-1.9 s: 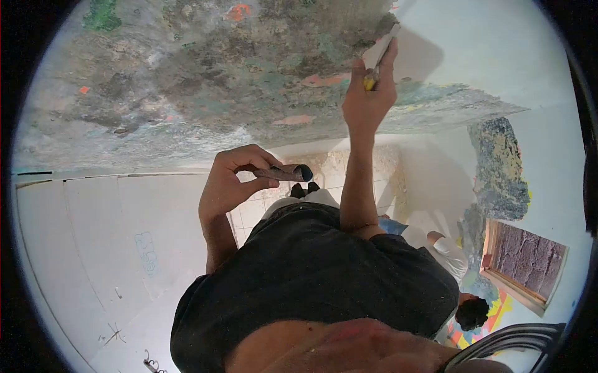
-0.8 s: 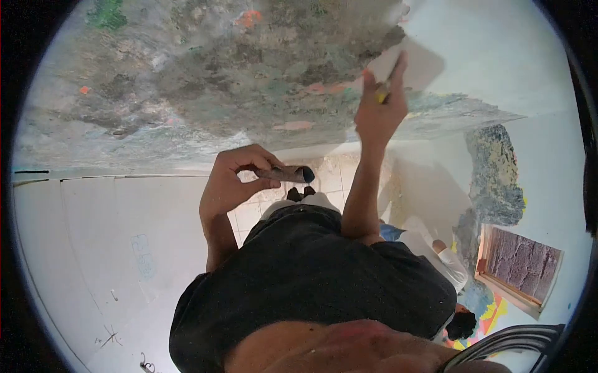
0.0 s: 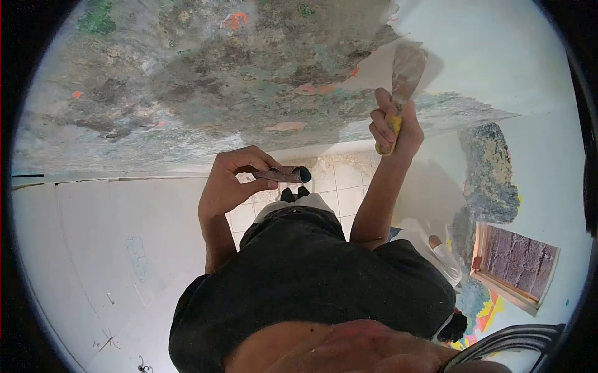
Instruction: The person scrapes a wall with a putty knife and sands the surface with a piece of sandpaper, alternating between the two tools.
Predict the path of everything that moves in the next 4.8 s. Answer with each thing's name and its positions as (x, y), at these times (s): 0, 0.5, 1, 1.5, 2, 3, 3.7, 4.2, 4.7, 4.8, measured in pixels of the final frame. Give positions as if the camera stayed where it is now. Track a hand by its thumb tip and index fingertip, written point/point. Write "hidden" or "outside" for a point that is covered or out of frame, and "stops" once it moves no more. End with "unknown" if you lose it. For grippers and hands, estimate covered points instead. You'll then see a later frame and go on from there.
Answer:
yellow-handled putty knife: (399, 101) (387, 105) (400, 91) (399, 92) (398, 85) (392, 92) (389, 92) (386, 90) (383, 89) (390, 78)
curled piece of sandpaper: (284, 174) (283, 178) (283, 178) (282, 176) (285, 174) (286, 180) (274, 157) (253, 144) (251, 135) (252, 134)
left hand: (275, 185)/(271, 175) (274, 189)/(269, 178) (274, 189)/(270, 179) (275, 185)/(270, 176) (276, 184)/(271, 175) (276, 191)/(273, 181) (267, 170)/(260, 157) (247, 155)/(239, 150) (246, 155)/(240, 148) (247, 150)/(242, 141)
right hand: (416, 98)/(394, 79) (401, 109)/(385, 86) (410, 94)/(394, 70) (409, 94)/(386, 76) (409, 90)/(391, 73) (401, 92)/(386, 83) (400, 91)/(382, 76) (398, 89)/(379, 64) (394, 88)/(373, 60) (398, 77)/(380, 46)

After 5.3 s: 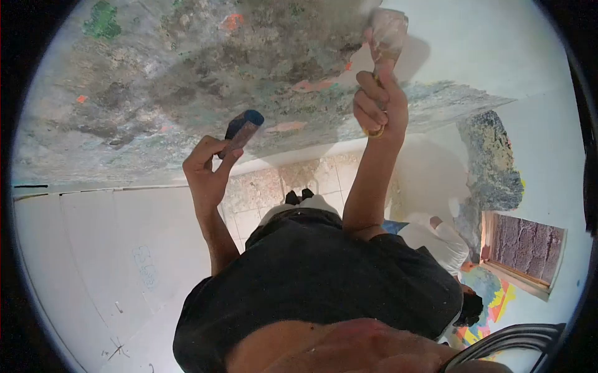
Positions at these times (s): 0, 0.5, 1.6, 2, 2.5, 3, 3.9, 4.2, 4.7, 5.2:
yellow-handled putty knife: (383, 67) (382, 69) (385, 69) (387, 75) (387, 79) (387, 71) (386, 69) (385, 72) (387, 59) (385, 50)
curled piece of sandpaper: (241, 133) (248, 131) (255, 134) (256, 133) (262, 135) (257, 133) (262, 126) (264, 126) (253, 124) (255, 119)
left hand: (240, 154)/(233, 148) (246, 150)/(239, 146) (252, 152)/(245, 147) (253, 154)/(245, 150) (257, 156)/(250, 150) (253, 156)/(246, 151) (256, 144)/(251, 138) (259, 147)/(254, 141) (249, 145)/(243, 140) (251, 139)/(242, 135)
right hand: (394, 63)/(374, 51) (392, 65)/(369, 38) (394, 62)/(370, 39) (399, 72)/(374, 49) (397, 73)/(373, 50) (393, 65)/(370, 45) (392, 57)/(369, 38) (389, 64)/(363, 43) (386, 48)/(362, 28) (390, 42)/(362, 16)

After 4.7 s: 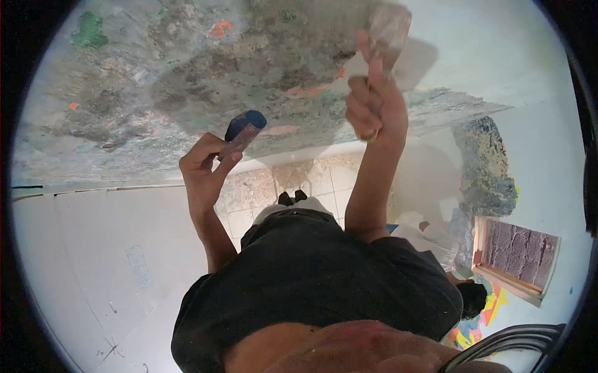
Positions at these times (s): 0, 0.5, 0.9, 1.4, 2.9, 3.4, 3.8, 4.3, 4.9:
yellow-handled putty knife: (380, 69) (379, 60) (374, 52) (377, 48) (372, 31) (302, 97) (263, 164) (304, 180) (318, 182)
curled piece of sandpaper: (243, 133) (244, 129) (235, 129) (229, 132) (215, 148) (242, 165) (245, 178) (336, 157) (455, 177)
left hand: (239, 154)/(232, 150) (240, 149)/(231, 145) (232, 152)/(223, 149) (225, 151)/(216, 148) (214, 171)/(206, 167) (236, 184)/(231, 177) (245, 191)/(241, 183) (304, 206)/(299, 184) (300, 200)/(300, 187)
right hand: (380, 59)/(357, 36) (384, 53)/(356, 24) (384, 37)/(352, 6) (387, 34)/(351, 2) (383, 1)/outside (272, 106)/(265, 86) (259, 192)/(264, 172) (298, 184)/(295, 168) (446, 191)/(428, 157)

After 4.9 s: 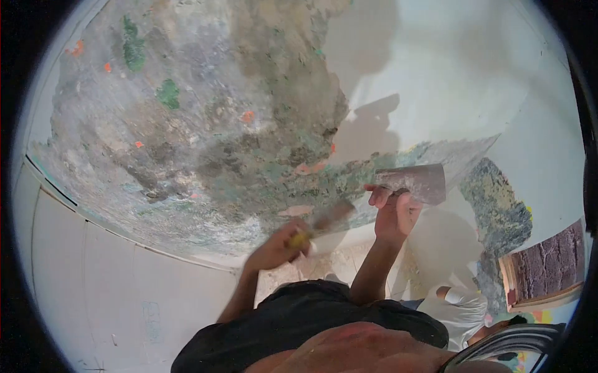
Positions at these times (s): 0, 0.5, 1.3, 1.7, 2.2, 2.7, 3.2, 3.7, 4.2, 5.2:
yellow-handled putty knife: (319, 227) (276, 89) (288, 85) (287, 88) (283, 94) (293, 92) (287, 95) (283, 94) (282, 88) (278, 95)
curled piece of sandpaper: (413, 184) (370, 194) (348, 189) (351, 189) (353, 201) (363, 202) (359, 201) (348, 201) (345, 205) (339, 206)
left hand: (305, 241)/(305, 232) (279, 109)/(276, 96) (291, 105)/(292, 99) (290, 107)/(289, 98) (290, 117)/(288, 104) (306, 105)/(294, 79) (300, 110)/(288, 81) (294, 108)/(287, 77) (288, 100)/(281, 75) (292, 100)/(281, 79)
right hand: (407, 195)/(389, 178) (374, 206)/(361, 200) (351, 200)/(342, 195) (351, 197)/(343, 192) (356, 209)/(353, 204) (367, 210)/(362, 202) (363, 208)/(358, 200) (353, 205)/(349, 201) (352, 209)/(347, 204) (344, 213)/(343, 210)

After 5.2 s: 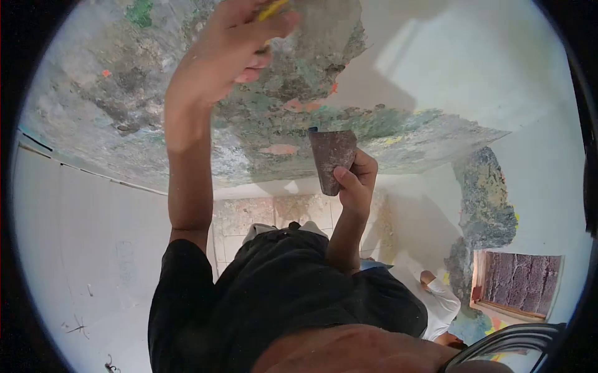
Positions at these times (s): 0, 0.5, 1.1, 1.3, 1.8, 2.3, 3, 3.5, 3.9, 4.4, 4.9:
yellow-handled putty knife: (278, 7) (280, 8) (289, 5) (289, 4) outside outside (289, 7) (301, 10) (305, 10) (306, 32) (311, 33)
curled piece of sandpaper: (332, 159) (330, 162) (326, 157) (328, 158) (313, 153) (323, 153) (329, 158) (331, 164) (324, 158) (327, 165) (335, 166)
left hand: (296, 13)/outside (293, 21)/outside (308, 16)/outside (317, 14)/outside (326, 8)/outside (320, 7)/outside (298, 22)/outside (318, 23)/outside (323, 25)/outside (320, 52)/(316, 17) (324, 52)/(322, 22)
right hand: (337, 169)/(335, 164) (336, 170)/(332, 163) (331, 168)/(325, 158) (333, 169)/(328, 158) (318, 165)/(313, 158) (329, 160)/(324, 152) (334, 163)/(330, 157) (337, 167)/(335, 162) (328, 167)/(325, 160) (330, 173)/(327, 167) (338, 178)/(335, 173)

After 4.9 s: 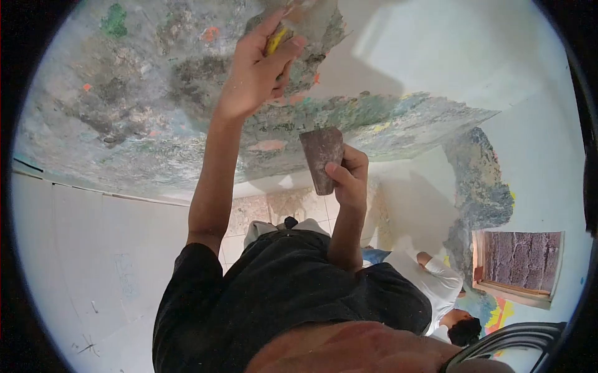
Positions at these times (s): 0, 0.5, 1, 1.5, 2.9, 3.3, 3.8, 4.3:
yellow-handled putty knife: (286, 24) (307, 25) (301, 28) (305, 31) (305, 32) (291, 37) (290, 35) (284, 38)
curled piece of sandpaper: (322, 158) (339, 154) (332, 147) (329, 145) (335, 158) (328, 162) (332, 163) (321, 160)
left hand: (301, 42)/(297, 12) (323, 41)/(319, 14) (317, 43)/(307, 13) (324, 46)/(311, 16) (328, 47)/(319, 19) (310, 51)/(304, 22) (313, 45)/(301, 16) (297, 48)/(291, 27)
right hand: (326, 169)/(324, 164) (342, 161)/(337, 155) (337, 157)/(334, 154) (334, 154)/(330, 153) (340, 165)/(335, 160) (336, 169)/(330, 161) (340, 167)/(335, 157) (329, 168)/(323, 161)

